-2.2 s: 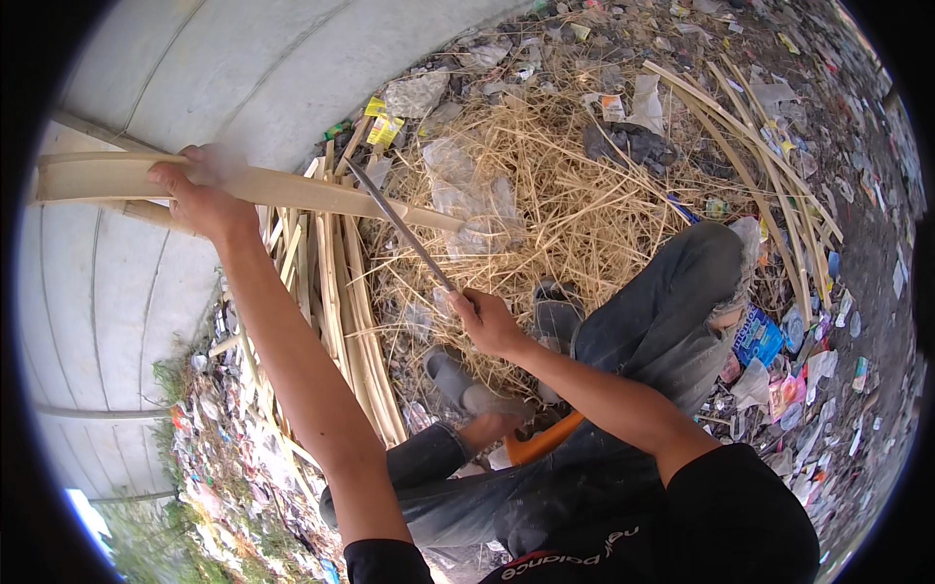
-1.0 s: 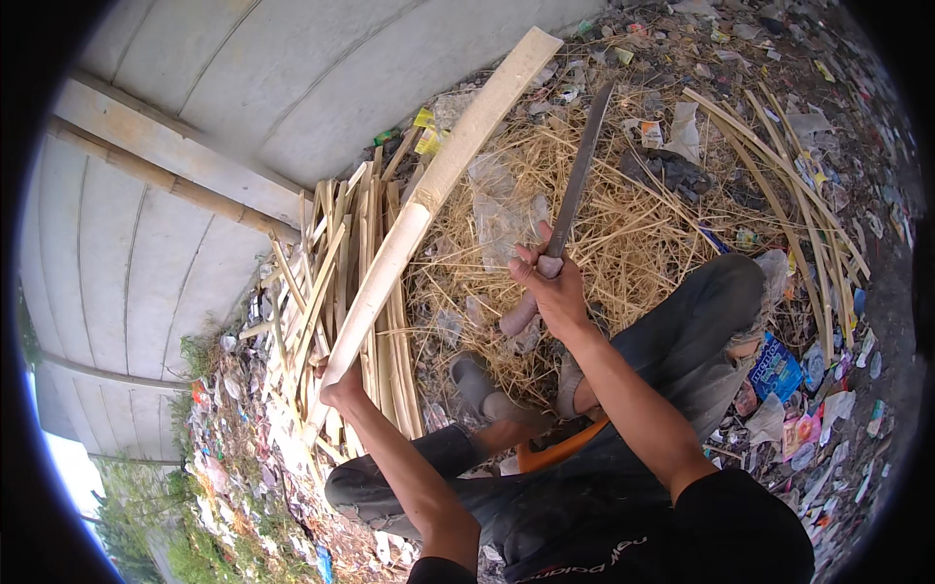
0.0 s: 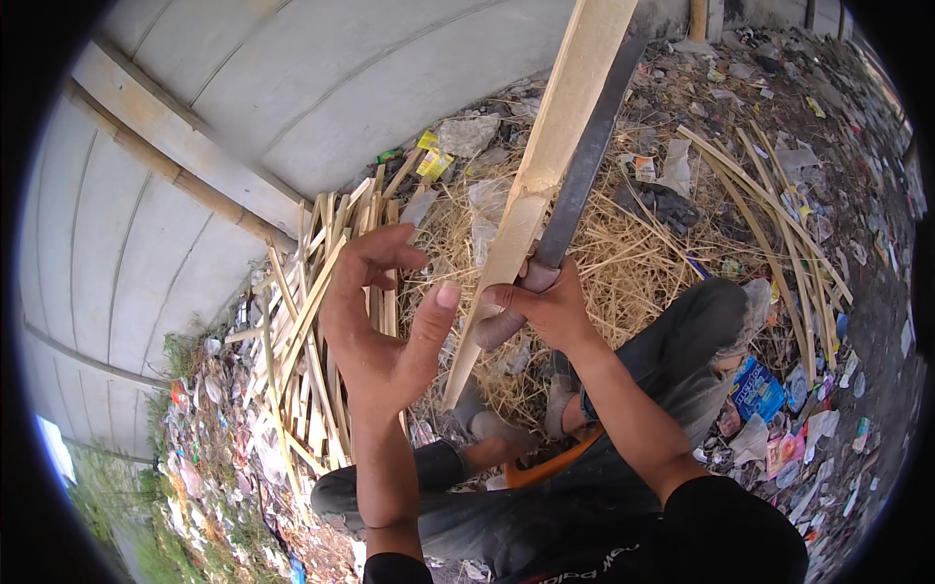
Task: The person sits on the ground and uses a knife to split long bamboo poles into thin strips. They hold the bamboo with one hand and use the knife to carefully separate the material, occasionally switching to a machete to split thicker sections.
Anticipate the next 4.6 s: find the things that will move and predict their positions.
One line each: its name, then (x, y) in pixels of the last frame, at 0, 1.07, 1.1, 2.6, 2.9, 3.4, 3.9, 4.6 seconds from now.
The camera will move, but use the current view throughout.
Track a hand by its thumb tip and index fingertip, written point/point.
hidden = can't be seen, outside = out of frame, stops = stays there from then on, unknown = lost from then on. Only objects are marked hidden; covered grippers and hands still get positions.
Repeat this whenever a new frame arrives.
long bamboo strip: (514, 241) (313, 170) (312, 171) (288, 186) (287, 180) (289, 185) (303, 175) (284, 185)
machete: (570, 204) (516, 236) (514, 240) (382, 96) (396, 263) (385, 266) (419, 260) (389, 107)
left hand: (453, 269)/(411, 241) (252, 89)/(260, 74) (250, 94)/(257, 79) (138, 34)/(179, 31) (139, 36)/(182, 31) (134, 40)/(174, 36) (139, 37)/(177, 37) (137, 44)/(172, 51)
right hand: (487, 294)/(507, 268) (511, 296)/(531, 306) (510, 297)/(530, 308) (420, 132)/(395, 73) (423, 272)/(413, 235) (405, 281)/(394, 254) (435, 265)/(419, 239) (397, 192)/(378, 109)

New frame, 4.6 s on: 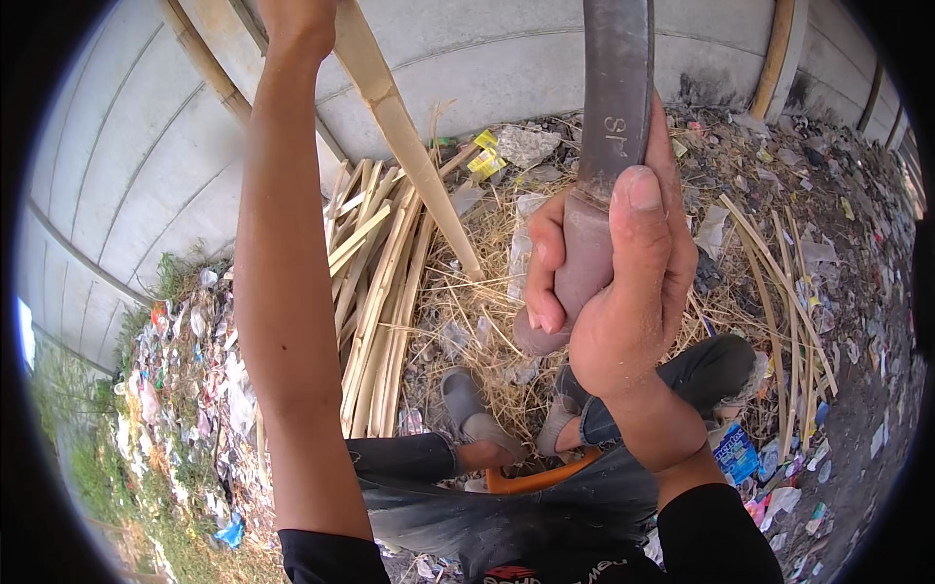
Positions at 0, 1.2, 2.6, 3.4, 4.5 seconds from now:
long bamboo strip: (397, 128) (378, 131) (394, 121) (405, 124) (392, 124)
machete: (617, 109) (525, 171) (507, 184) (474, 244) (510, 306)
right hand: (619, 184)/(582, 101) (499, 237)/(495, 177) (538, 234)/(507, 184) (486, 299)/(486, 270) (508, 320)/(501, 331)

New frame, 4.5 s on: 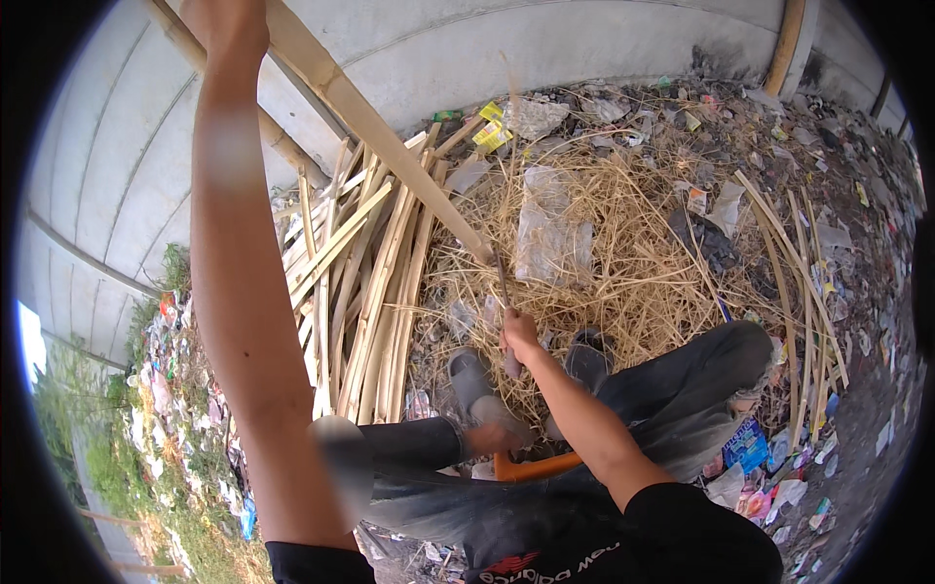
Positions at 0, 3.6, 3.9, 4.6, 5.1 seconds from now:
machete: (505, 292) (494, 296) (493, 229) (509, 131) (570, 119)
right hand: (504, 306)/(497, 317) (498, 305)/(500, 333) (491, 264)/(487, 289) (548, 168)/(507, 234) (615, 172)/(539, 258)

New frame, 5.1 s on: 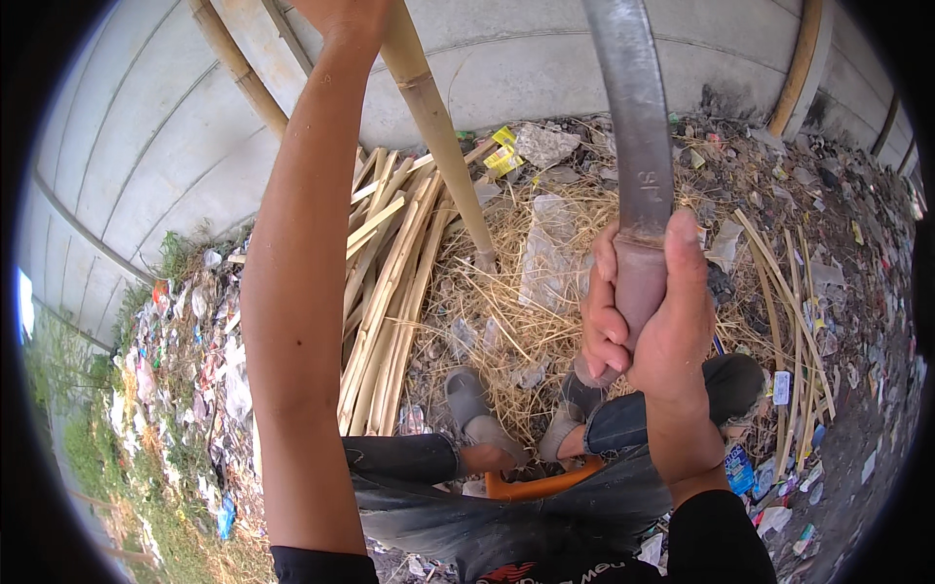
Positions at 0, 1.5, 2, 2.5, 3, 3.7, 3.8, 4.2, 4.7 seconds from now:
long bamboo strip: (430, 114) (422, 105) (427, 103) (391, 116) (363, 124) (421, 107) (408, 112) (417, 112) (389, 119)
machete: (644, 161) (641, 140) (492, 232) (512, 304) (509, 272) (603, 120) (638, 121) (502, 279) (504, 302)
right hand: (678, 213)/(596, 282) (634, 204)/(565, 262) (506, 263)/(501, 306) (517, 314)/(514, 338) (518, 295)/(514, 325) (589, 173)/(544, 221) (596, 174)/(541, 224) (515, 295)/(511, 323) (502, 310)/(493, 338)

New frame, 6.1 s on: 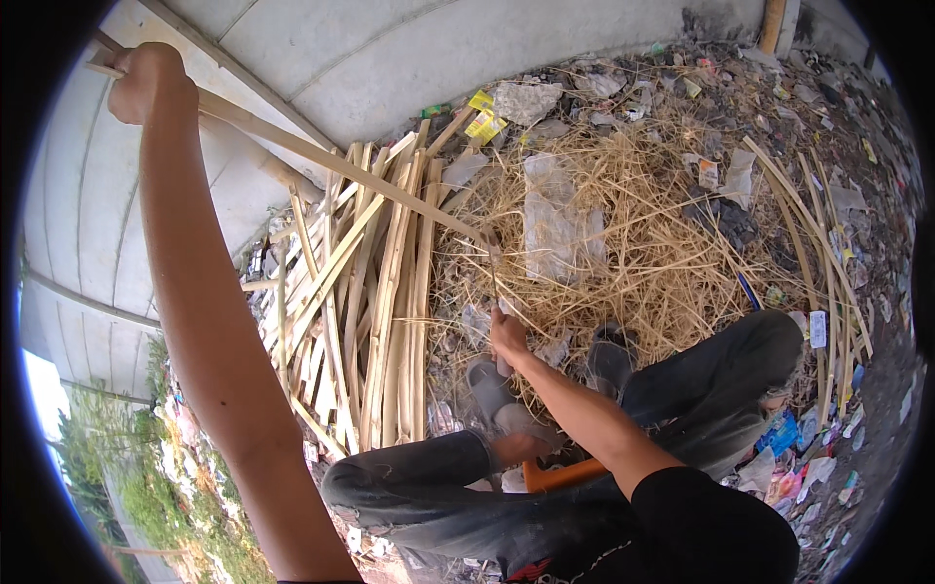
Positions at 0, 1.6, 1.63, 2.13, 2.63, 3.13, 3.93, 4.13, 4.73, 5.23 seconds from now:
long bamboo strip: (299, 146) (333, 420) (337, 422) (432, 363) (591, 401) (658, 290) (604, 270) (605, 275) (497, 317) (477, 343)
machete: (495, 292) hidden hidden hidden (756, 237) stops
blue utility knife: (749, 292) (749, 292) (749, 292) (749, 292) (749, 292) (749, 292) (735, 274) (772, 282) (719, 302) (505, 421)
left hand: (108, 67)/(128, 73) outside/(248, 577) outside/(260, 583) (362, 564)/(363, 564) (468, 570)/(509, 544) (555, 521)/(527, 498) (536, 496)/(516, 499) (542, 494)/(521, 489) (500, 485)/(478, 489) (487, 490)/(470, 496)
right hand: (479, 308)/(483, 330) (805, 317)/(801, 304) (814, 327)/(809, 314) (538, 518)/(526, 470) (528, 441)/(523, 428) (603, 393)/(595, 387) (738, 289)/(744, 284) (760, 281)/(770, 285) (720, 290)/(713, 291) (494, 444)/(524, 428)

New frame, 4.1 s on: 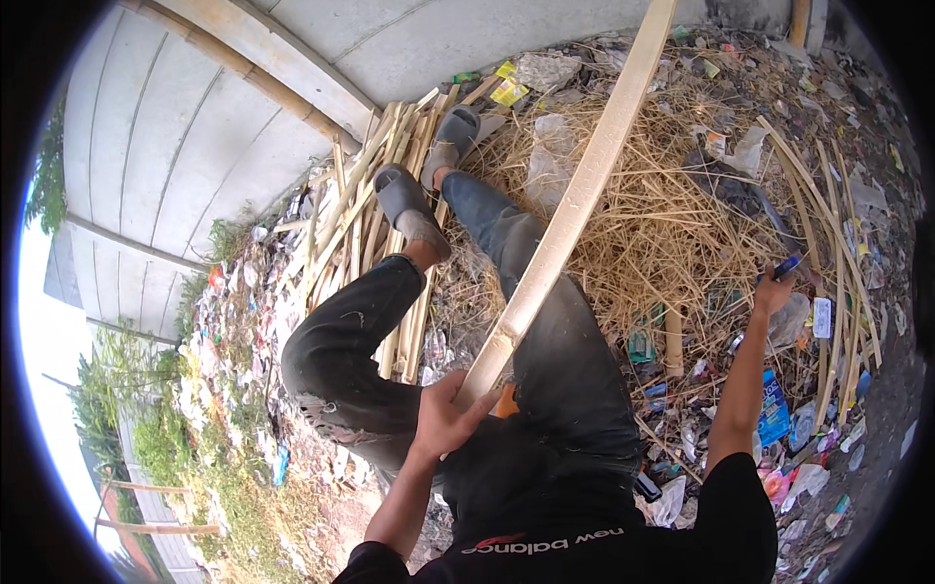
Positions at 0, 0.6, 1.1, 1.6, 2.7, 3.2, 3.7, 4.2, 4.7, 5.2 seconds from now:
long bamboo strip: (580, 197) (486, 228) (470, 255) (448, 251) (448, 246) (451, 257) (477, 273) (476, 258) (488, 281) (476, 279)
blue utility knife: (785, 269) (704, 264) (474, 337) (463, 307) (457, 320) (502, 189) (479, 216) (465, 335) (515, 160) (586, 103)
left hand: (496, 396)/(480, 392) (465, 388)/(447, 393) (455, 396)/(441, 404) (450, 402)/(436, 416) (450, 401)/(435, 414) (440, 431)/(432, 444) (431, 443)/(416, 453) (435, 445)/(423, 452) (426, 460)/(411, 466) (420, 461)/(408, 458)
right hand: (769, 262)/(781, 269) (711, 244)/(707, 247) (467, 346)/(500, 341) (458, 317)/(493, 307) (455, 321)/(487, 314) (504, 195)/(542, 207) (479, 226)/(512, 233) (457, 342)/(486, 331) (523, 154)/(553, 172) (596, 107)/(617, 133)

